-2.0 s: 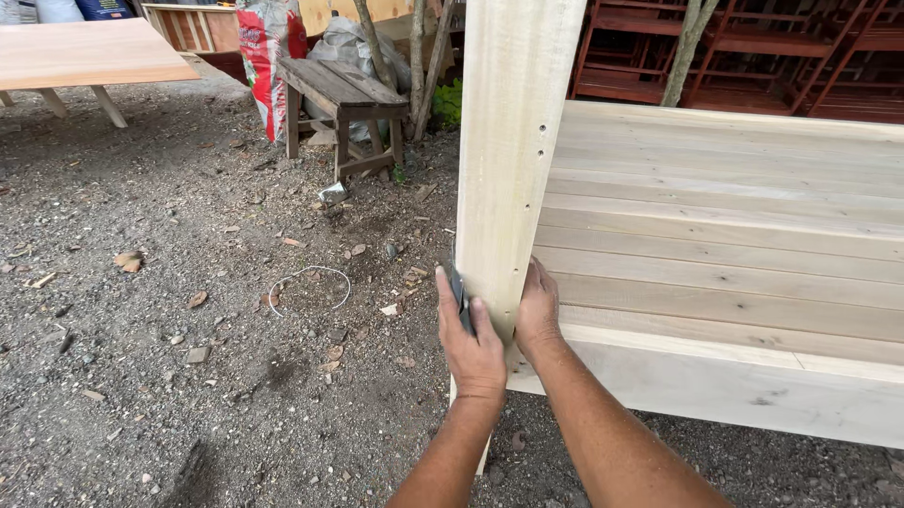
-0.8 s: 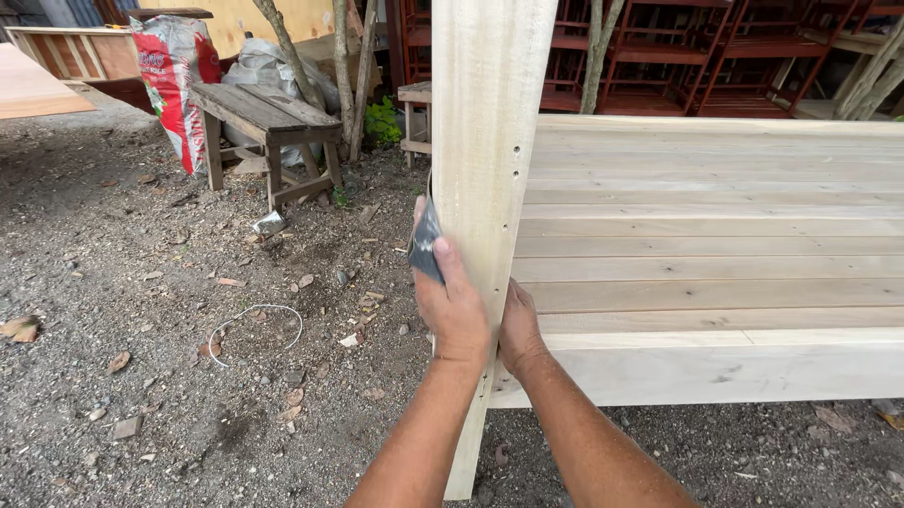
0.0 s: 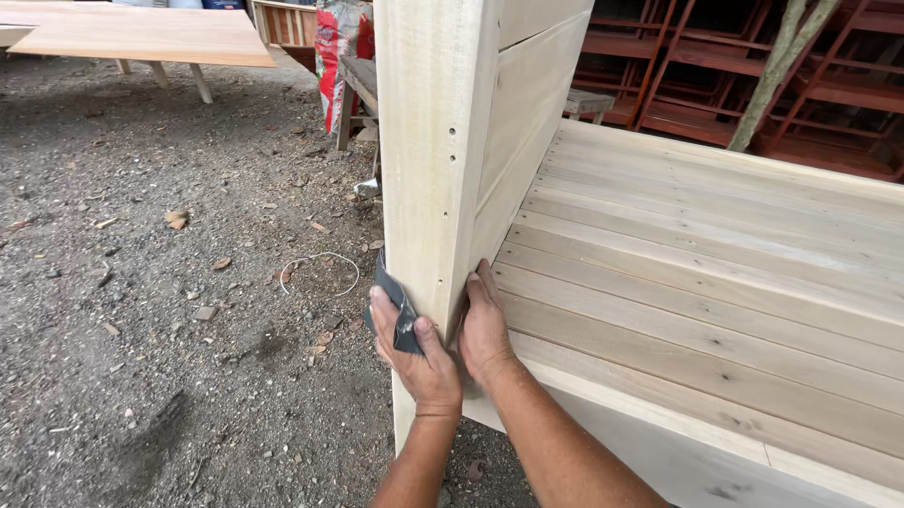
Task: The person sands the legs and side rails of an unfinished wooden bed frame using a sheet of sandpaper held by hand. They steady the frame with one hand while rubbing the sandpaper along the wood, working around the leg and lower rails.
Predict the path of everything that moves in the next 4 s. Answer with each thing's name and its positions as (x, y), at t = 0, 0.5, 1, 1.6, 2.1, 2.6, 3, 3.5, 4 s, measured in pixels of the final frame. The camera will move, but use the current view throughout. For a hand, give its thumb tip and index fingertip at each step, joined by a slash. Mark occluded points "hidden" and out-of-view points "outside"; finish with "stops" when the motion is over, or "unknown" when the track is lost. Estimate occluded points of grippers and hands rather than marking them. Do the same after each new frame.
dark gray sandpaper sheet: (394, 306) (399, 354) (423, 360) (415, 298) (416, 233) (411, 120) (396, 142) (396, 37) outside
left hand: (421, 304)/(372, 274) (422, 321)/(374, 307) (459, 344)/(413, 316) (467, 307)/(429, 270) (474, 256)/(439, 210) (486, 174)/(438, 109) (472, 165)/(422, 99) (479, 74)/outside (482, 35)/outside
right hand: (476, 276)/(477, 259) (474, 271)/(469, 259) (469, 268)/(470, 257) (467, 268)/(463, 262) (461, 273)/(458, 265) (466, 268)/(458, 264) (463, 268)/(479, 243) (474, 191)/(489, 150) (500, 92)/(515, 46)

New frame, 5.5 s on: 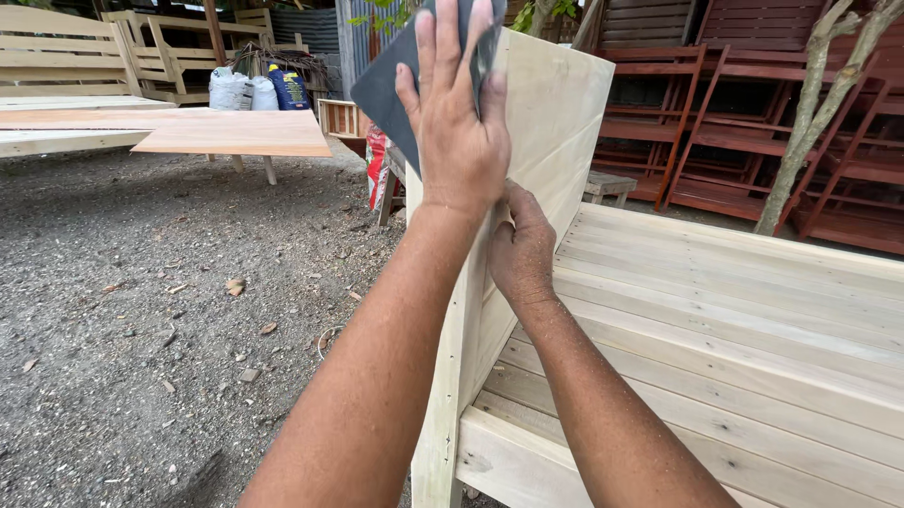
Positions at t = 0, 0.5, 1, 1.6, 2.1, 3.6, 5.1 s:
dark gray sandpaper sheet: (424, 73) (388, 79) (407, 167) (428, 261) (428, 362) (430, 491) outside
left hand: (502, 64)/(489, 6) (488, 60)/(482, 53) unknown
right hand: (507, 223)/(497, 183) (512, 216)/(490, 190) (499, 208)/(485, 191) (511, 219)/(498, 183) (500, 377)/(487, 370) (458, 424)/(461, 425) outside

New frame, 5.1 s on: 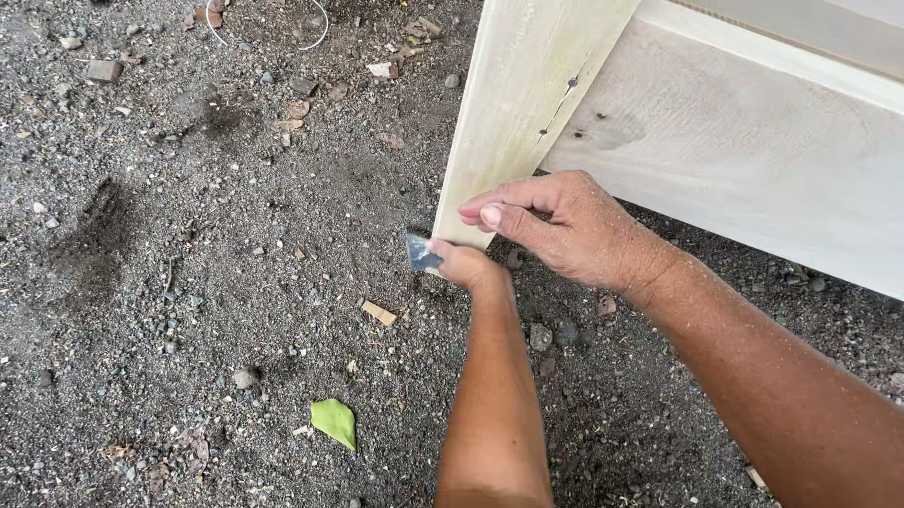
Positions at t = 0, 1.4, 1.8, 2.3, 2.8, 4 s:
dark gray sandpaper sheet: (422, 253) (437, 207) (447, 90) outside outside hidden
left hand: (421, 240)/(437, 226) (440, 197)/(430, 193) (479, 106)/(435, 100) (511, 4)/outside outside unknown
right hand: (486, 218)/(468, 216) (542, 147)/(521, 154) (641, 85)/(598, 96) outside/(654, 6) outside unknown

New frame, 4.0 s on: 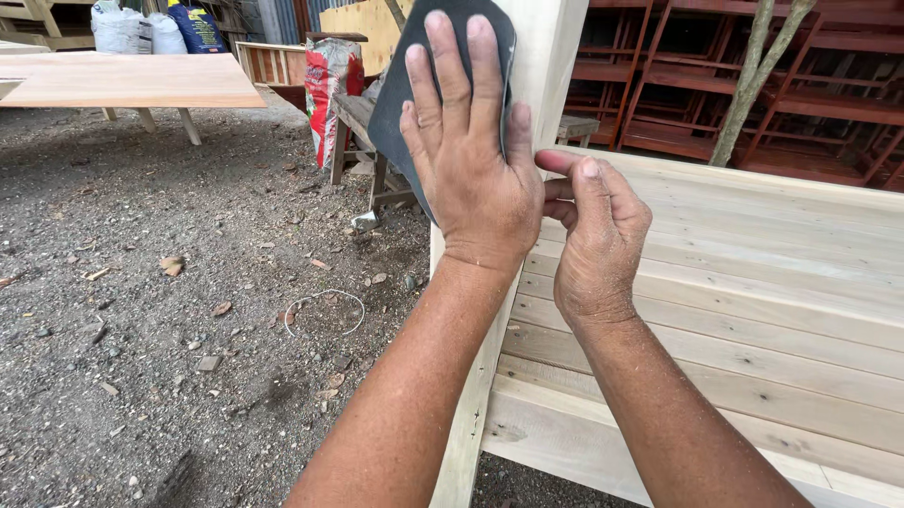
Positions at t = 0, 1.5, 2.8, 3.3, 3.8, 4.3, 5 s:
dark gray sandpaper sheet: (441, 99) outside outside outside outside outside (484, 31)
left hand: (527, 66)/outside outside outside outside outside outside (559, 90)/outside
right hand: (587, 161)/(544, 158) (598, 103)/(573, 76) (578, 90)/(565, 46) (554, 25)/outside (534, 47)/outside (539, 51)/outside (638, 81)/(591, 37)

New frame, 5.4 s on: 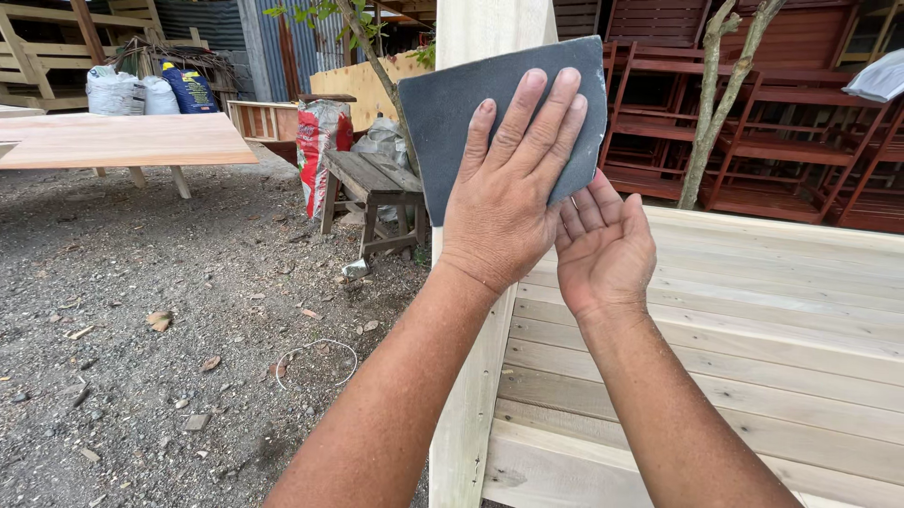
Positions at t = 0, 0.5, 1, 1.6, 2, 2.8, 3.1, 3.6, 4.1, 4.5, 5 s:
dark gray sandpaper sheet: (501, 130) (502, 248) (569, 342) (603, 344) (557, 419) (545, 435) (560, 460) (647, 485) (515, 479) (508, 499) (504, 502)
left hand: (548, 197)/(568, 124) (534, 303)/(554, 236) (606, 379)/(607, 323) (558, 321)/(580, 326) (548, 316)/(551, 309) (528, 320)/(523, 290) (544, 326)/(536, 297) (564, 325)/(552, 300) (565, 317)/(555, 304) (549, 330)/(565, 302) (512, 335)/(533, 310)
right hand: (638, 197)/(587, 170) (627, 249)/(580, 229) (628, 316)/(589, 309) (669, 334)/(628, 324) (524, 458)/(516, 413) (526, 490)/(506, 416) outside/(511, 428) (584, 499)/(606, 440) (433, 507)/(487, 460) outside/(483, 481) outside/(483, 487)

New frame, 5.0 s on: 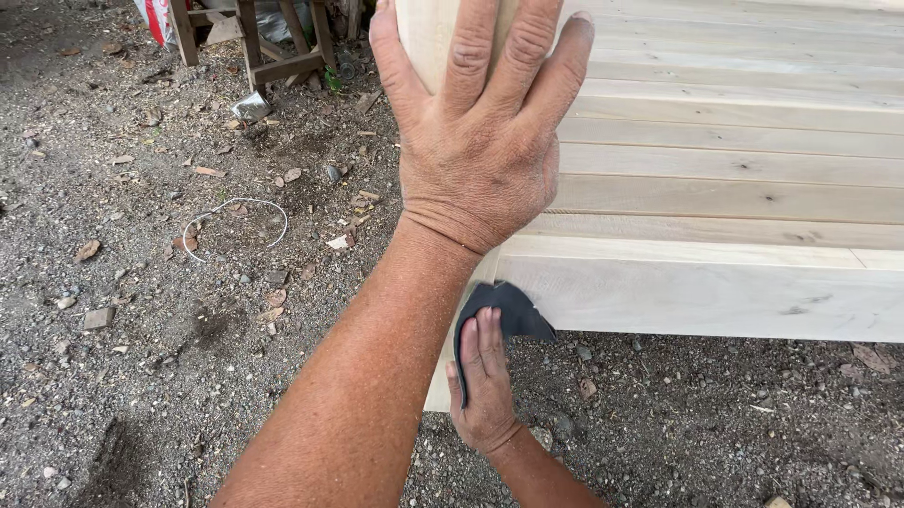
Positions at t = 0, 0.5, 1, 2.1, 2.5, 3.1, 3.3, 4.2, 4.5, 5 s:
dark gray sandpaper sheet: (497, 322) (498, 311) (518, 285) (537, 285) (556, 254) (522, 305) (519, 305) (505, 348) (485, 380) (487, 383)
left hand: (513, 105)/(558, 41) (509, 104)/(550, 54) (513, 121)/(551, 74) (511, 126)/(547, 88) (510, 141)/(537, 114) (514, 140)/(545, 104) (515, 139)/(549, 98) (501, 177)/(532, 153) (500, 240)/(516, 212) (508, 260)/(516, 226)
right hand: (454, 357)/(473, 313) (457, 355)/(472, 312) (456, 337)/(469, 294) (491, 317)/(506, 272) (485, 302)/(510, 259) (477, 333)/(496, 291) (479, 341)/(490, 300) (482, 386)/(459, 359) (468, 401)/(441, 369) (473, 404)/(444, 374)

